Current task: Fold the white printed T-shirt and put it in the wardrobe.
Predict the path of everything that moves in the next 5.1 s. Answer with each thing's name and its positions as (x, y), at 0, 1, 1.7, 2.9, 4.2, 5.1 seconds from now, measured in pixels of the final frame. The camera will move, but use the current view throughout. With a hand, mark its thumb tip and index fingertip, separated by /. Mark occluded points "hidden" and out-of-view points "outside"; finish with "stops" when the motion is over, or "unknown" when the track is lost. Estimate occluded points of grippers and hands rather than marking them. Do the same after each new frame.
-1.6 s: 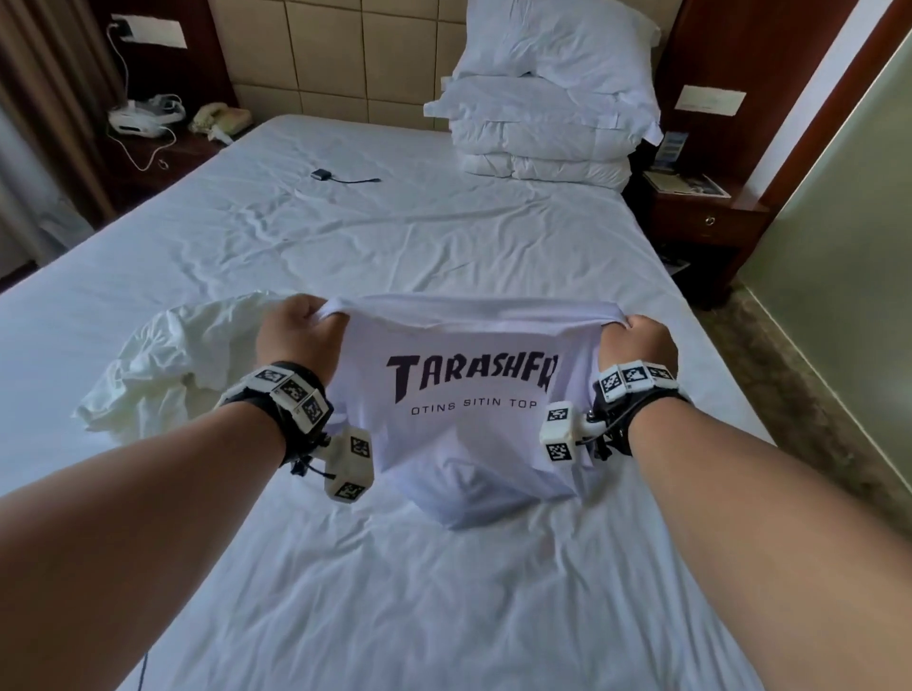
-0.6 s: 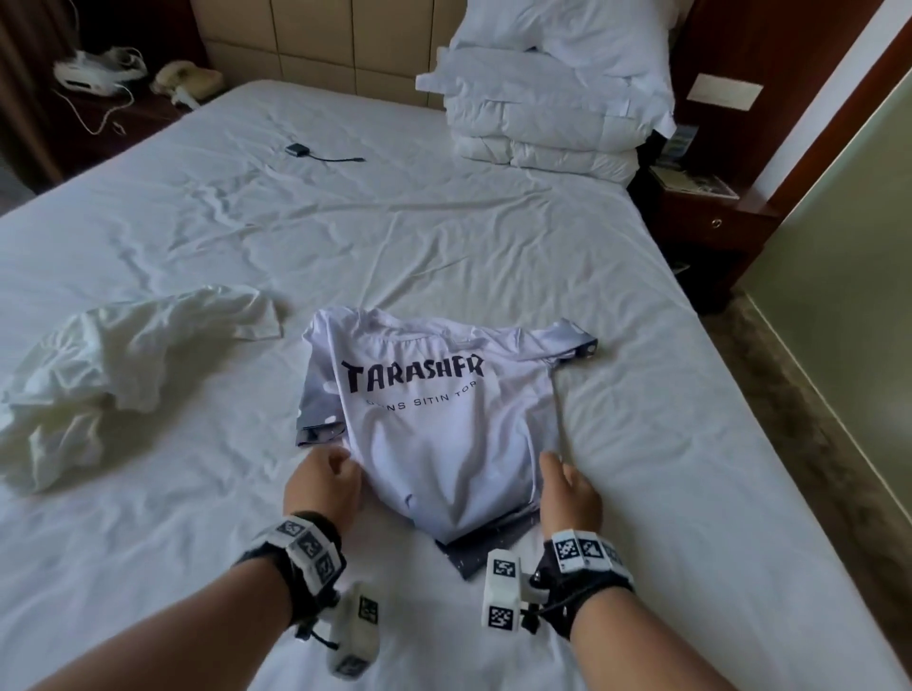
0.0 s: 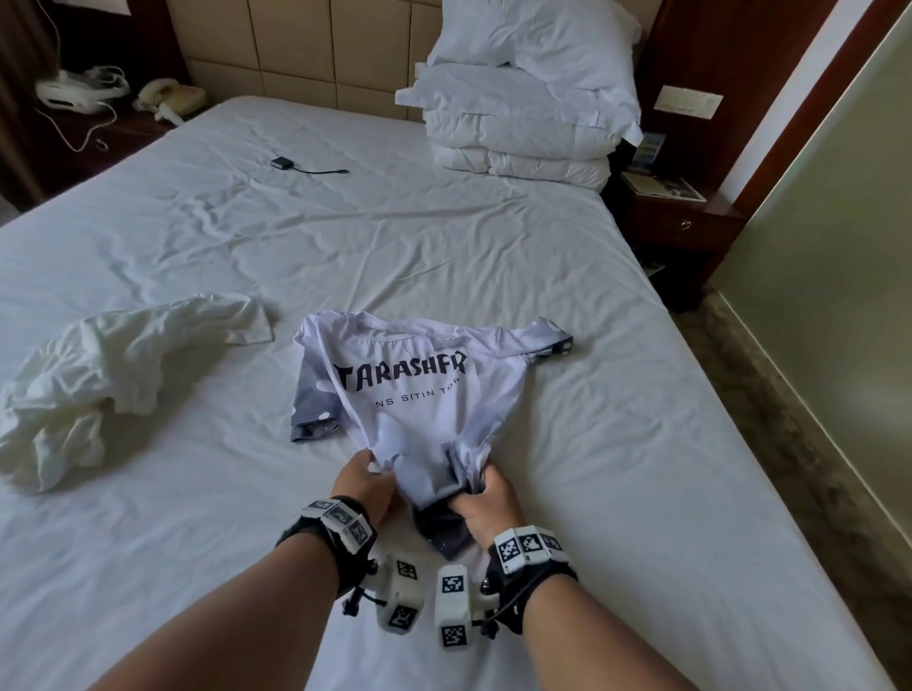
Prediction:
white printed T-shirt with grey hem: (425, 413) (430, 463) (440, 500) (447, 506) (437, 522) (443, 542)
left hand: (392, 461)/(390, 471) (365, 539)/(362, 519) (435, 539)/(420, 520) (404, 656)/(407, 655) (279, 653)/(300, 644) outside
right hand: (445, 504)/(448, 472) (517, 537)/(490, 539) (538, 615)/(549, 626) outside/(488, 637) (582, 686)/(543, 662) outside

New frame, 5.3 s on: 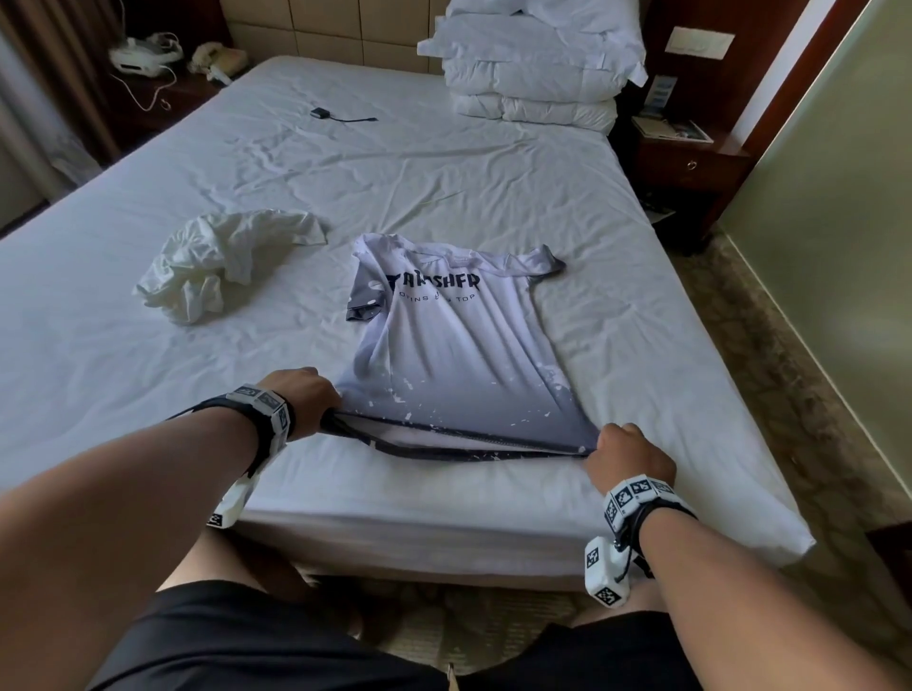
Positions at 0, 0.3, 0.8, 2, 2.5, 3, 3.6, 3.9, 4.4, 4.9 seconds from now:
white printed T-shirt with grey hem: (456, 346) (457, 347) (459, 350) (443, 325) (415, 324) (413, 323) (422, 318) stops
left hand: (327, 414)/(332, 415) (347, 456)/(354, 442) (332, 437)/(344, 440) (380, 309)/(344, 295) (289, 278)/(298, 293) (304, 276)/(260, 258) (254, 251)/(254, 279) (265, 252)/(261, 271) (260, 255)/(257, 277) (245, 270)/(244, 253)
right hand: (608, 453)/(603, 447) (582, 462)/(580, 450) (585, 455)/(564, 452) (392, 337)/(387, 328) (367, 265)/(372, 248) (373, 254)/(376, 239) (352, 276)/(351, 256) (310, 298)/(313, 284) (304, 312)/(302, 278) (277, 316)/(272, 297)

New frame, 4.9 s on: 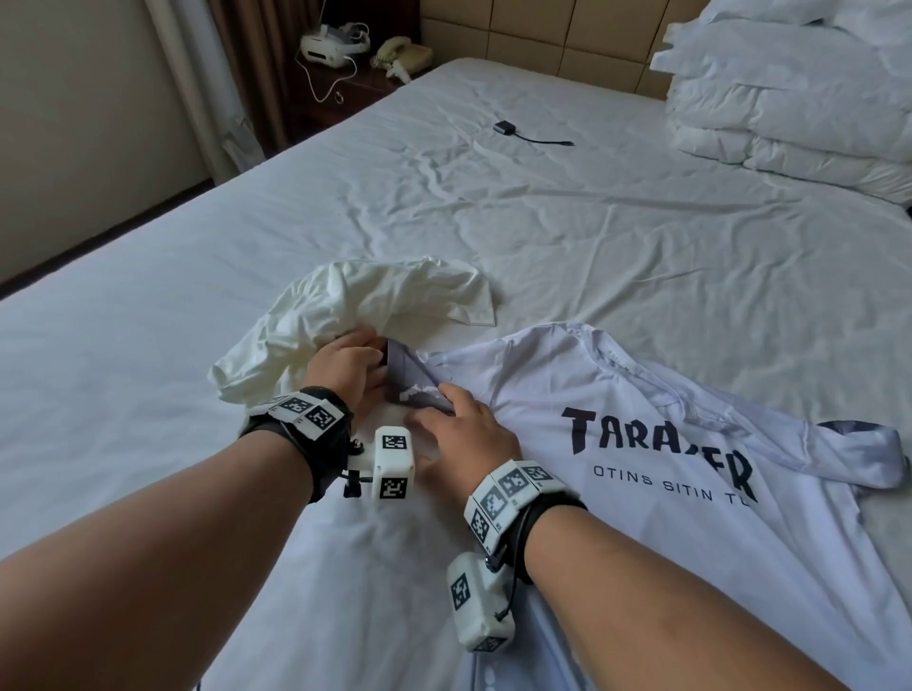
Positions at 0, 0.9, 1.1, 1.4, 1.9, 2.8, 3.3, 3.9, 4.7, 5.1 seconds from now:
white printed T-shirt with grey hem: (663, 541) (665, 543) (662, 543) (658, 552) (638, 552) (658, 530) (644, 521) (629, 525) (680, 620) (680, 620)
left hand: (378, 361)/(383, 333) (383, 376)/(395, 336) (389, 371)/(380, 322) (402, 388)/(404, 354) (535, 399)/(534, 378) (727, 350)/(724, 356) (724, 394)/(732, 366) (866, 555)/(825, 485) outside/(745, 656) outside
right hand: (407, 456)/(406, 414) (416, 455)/(400, 419) (429, 467)/(421, 417) (471, 476)/(482, 406) (728, 530)/(711, 501) outside outside outside outside outside

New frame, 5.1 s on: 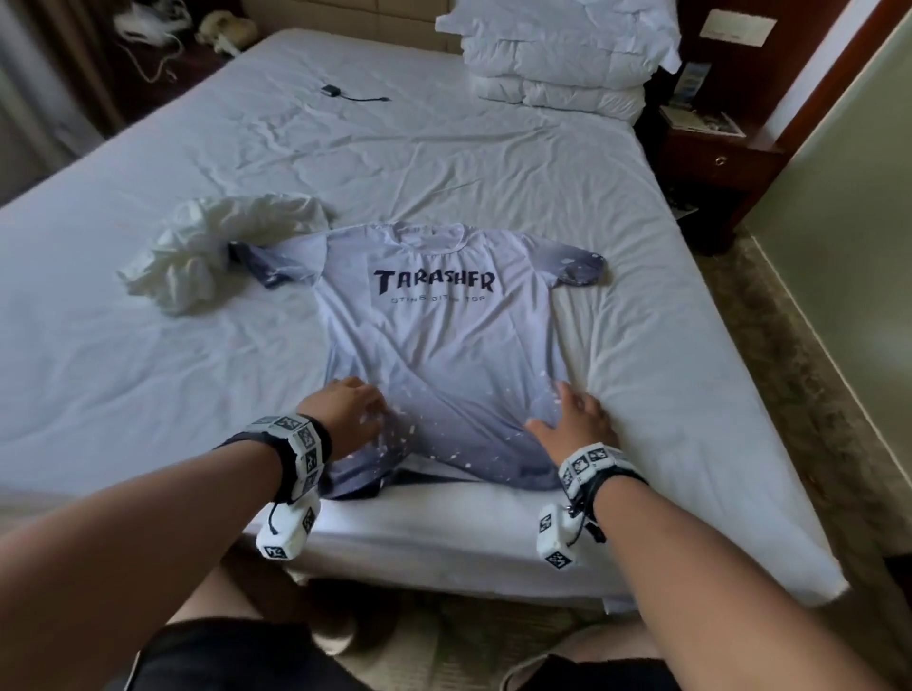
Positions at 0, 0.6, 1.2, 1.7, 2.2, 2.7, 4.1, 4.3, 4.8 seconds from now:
white printed T-shirt with grey hem: (439, 349) (440, 357) (438, 357) (434, 363) (430, 371) (430, 371) (435, 350) (432, 351) (418, 346)
left hand: (387, 421)/(384, 413) (352, 480)/(340, 474) (285, 487)/(318, 480) (260, 497)/(278, 488) (381, 438)/(361, 434) (454, 383)/(447, 380) (587, 293)/(586, 294) (589, 276)/(586, 278) (543, 269)/(539, 276)
right hand: (530, 421)/(561, 383) (571, 436)/(582, 448) (577, 460)/(590, 461) (564, 486)/(591, 496) (493, 441)/(504, 399) (531, 417)/(534, 397) (589, 262)/(590, 276) (585, 258)/(586, 271) (531, 236)/(533, 242)

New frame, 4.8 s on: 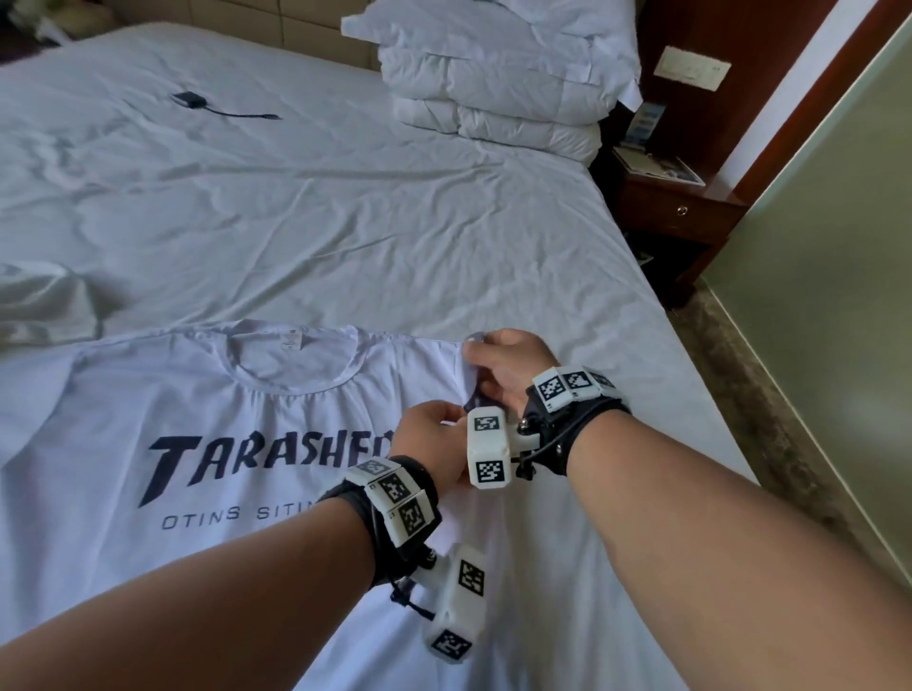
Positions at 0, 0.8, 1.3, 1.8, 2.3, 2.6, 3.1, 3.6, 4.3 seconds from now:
white printed T-shirt with grey hem: (249, 570) (252, 575) (269, 573) (261, 578) (261, 578) (254, 562) (225, 544) (204, 557) (252, 573)
left hand: (483, 418)/(476, 429) (409, 438)/(417, 452) (389, 459)/(399, 459) (117, 515)/(133, 516) outside outside outside outside (26, 501)/(51, 484)
right hand: (461, 351)/(465, 360) (444, 428)/(431, 423) (409, 463)/(414, 437) (318, 501)/(324, 473) outside outside outside outside (76, 390)/(81, 399)

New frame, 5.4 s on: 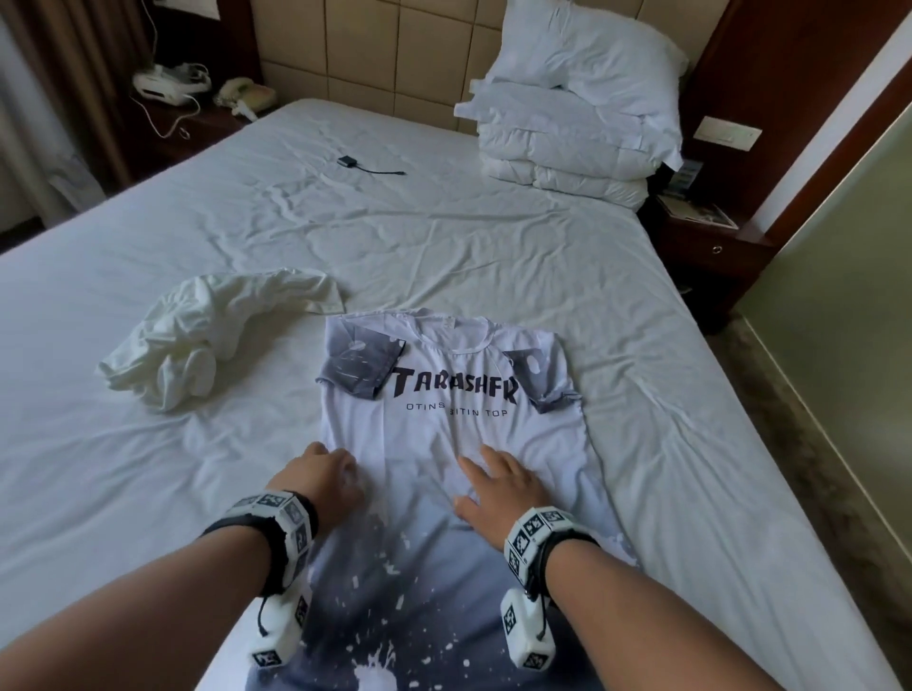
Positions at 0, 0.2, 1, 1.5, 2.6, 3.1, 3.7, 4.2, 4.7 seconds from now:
white printed T-shirt with grey hem: (449, 477) (449, 477) (449, 477) (454, 481) (457, 483) (460, 477) (456, 452) (456, 428) (450, 415)
left hand: (363, 479)/(356, 468) (364, 538)/(351, 500) (333, 657)/(322, 568) (286, 672)/(315, 583) (261, 672)/(277, 651) (280, 558)/(262, 598) (284, 464)/(272, 493) (300, 393)/(288, 419) (334, 328)/(321, 349)
right hand: (459, 497)/(462, 453) (479, 535)/(481, 486) (578, 619)/(593, 563) (649, 651)/(667, 645) outside/(656, 659) (684, 594)/(689, 623) (667, 478)/(672, 506) (629, 397)/(643, 426) (583, 342)/(592, 365)

